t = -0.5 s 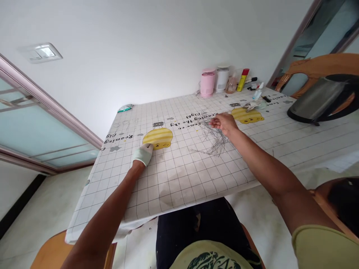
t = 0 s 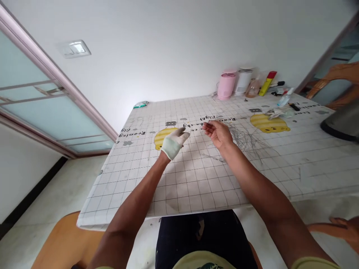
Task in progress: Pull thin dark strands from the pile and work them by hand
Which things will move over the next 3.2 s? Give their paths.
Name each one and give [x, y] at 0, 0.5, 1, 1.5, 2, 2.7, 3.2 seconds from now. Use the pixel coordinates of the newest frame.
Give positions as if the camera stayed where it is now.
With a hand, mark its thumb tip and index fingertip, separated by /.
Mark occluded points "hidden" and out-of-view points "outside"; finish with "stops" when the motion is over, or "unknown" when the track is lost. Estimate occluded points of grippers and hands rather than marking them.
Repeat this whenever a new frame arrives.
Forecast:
thin dark strand: [204, 125] [210, 123] [181, 134] [178, 132] [178, 135] [176, 135] [185, 128]
left hand: [186, 133]/[187, 130] [173, 136]/[177, 132] [176, 141]/[180, 136] [171, 139]/[176, 134] [172, 138]/[176, 134] [173, 137]/[178, 135] [170, 138]/[170, 133]
right hand: [208, 123]/[210, 123] [207, 122]/[206, 126] [186, 137]/[182, 135] [183, 136]/[183, 142] [180, 139]/[178, 139] [181, 141]/[176, 135] [188, 134]/[185, 131]

